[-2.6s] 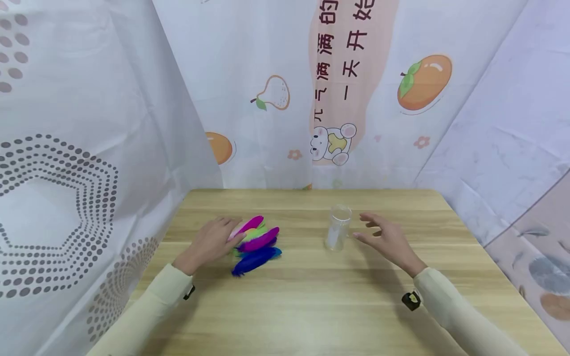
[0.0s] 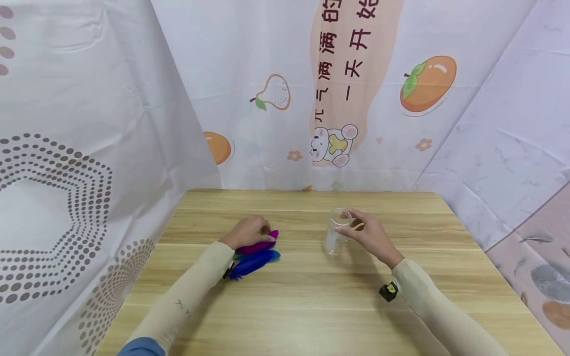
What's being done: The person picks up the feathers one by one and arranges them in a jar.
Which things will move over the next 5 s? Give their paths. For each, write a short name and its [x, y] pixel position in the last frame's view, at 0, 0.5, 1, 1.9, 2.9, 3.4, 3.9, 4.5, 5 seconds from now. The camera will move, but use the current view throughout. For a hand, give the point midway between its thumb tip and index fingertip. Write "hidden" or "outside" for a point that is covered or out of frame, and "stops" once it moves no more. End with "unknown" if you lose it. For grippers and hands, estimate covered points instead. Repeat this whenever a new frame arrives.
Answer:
magenta feather: [258, 245] [258, 245] [255, 242] [252, 239] [250, 241] [247, 239] [255, 233] [262, 224] [275, 217]
left hand: [270, 239] [269, 240] [266, 229] [264, 223] [260, 224] [254, 225] [252, 216] [259, 209] [269, 202]

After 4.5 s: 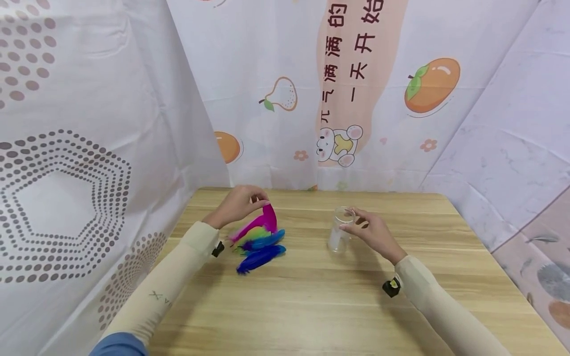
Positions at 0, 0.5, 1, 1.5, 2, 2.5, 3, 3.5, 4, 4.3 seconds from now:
magenta feather: [269, 219] [281, 212] [291, 208] [302, 202] [317, 198] [331, 194] [341, 196] [343, 204] [343, 213] [345, 218]
left hand: [266, 204] [275, 198] [284, 194] [294, 187] [310, 181] [324, 177] [336, 180] [341, 188] [343, 200] [347, 206]

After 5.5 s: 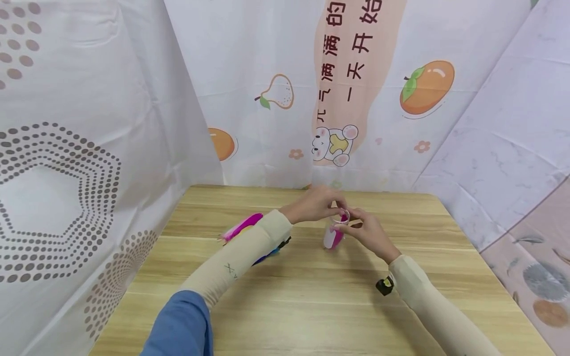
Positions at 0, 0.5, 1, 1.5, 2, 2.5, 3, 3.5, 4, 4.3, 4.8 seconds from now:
left hand: [345, 214] [325, 212] [299, 217] [277, 232] [269, 235] [270, 239] [267, 244] [268, 237] [264, 229] [264, 225] [262, 222]

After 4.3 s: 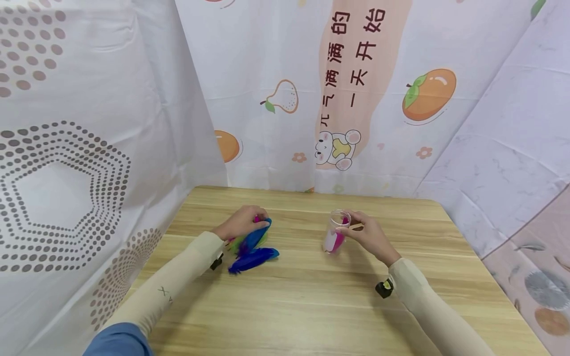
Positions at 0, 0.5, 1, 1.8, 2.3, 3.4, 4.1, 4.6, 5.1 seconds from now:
light blue feather: [255, 236] [255, 236] [257, 234] [267, 227] [272, 221] [283, 210] [295, 204] [306, 200] [319, 197]
left hand: [266, 226] [265, 223] [262, 219] [265, 213] [268, 207] [279, 196] [290, 189] [302, 184] [316, 181]

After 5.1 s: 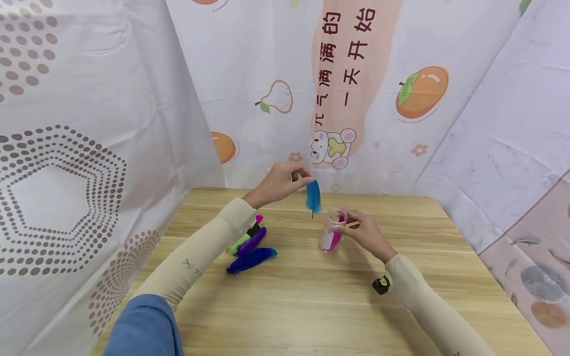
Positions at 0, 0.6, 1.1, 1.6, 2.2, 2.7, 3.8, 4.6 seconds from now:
light blue feather: [313, 196] [330, 194] [336, 198] [336, 206] [335, 215] [333, 220] stops
left hand: [310, 180] [328, 178] [334, 182] [336, 193] [337, 205] [335, 210] [314, 206] [283, 214]

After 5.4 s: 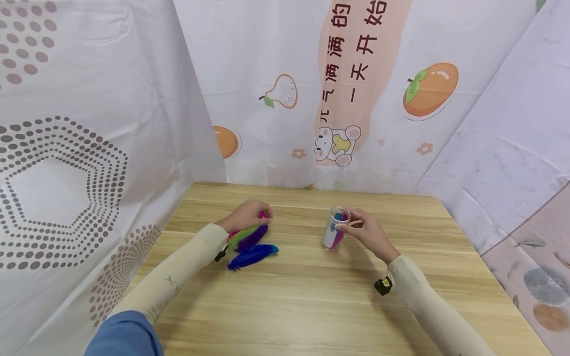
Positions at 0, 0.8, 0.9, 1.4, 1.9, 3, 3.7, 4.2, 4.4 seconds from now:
purple feather: [254, 238] [253, 239] [253, 239] [254, 240] [253, 237] [259, 230] [260, 228] [265, 223] [267, 219]
left hand: [269, 222] [260, 233] [260, 234] [261, 236] [261, 230] [263, 218] [263, 215] [263, 208] [264, 205]

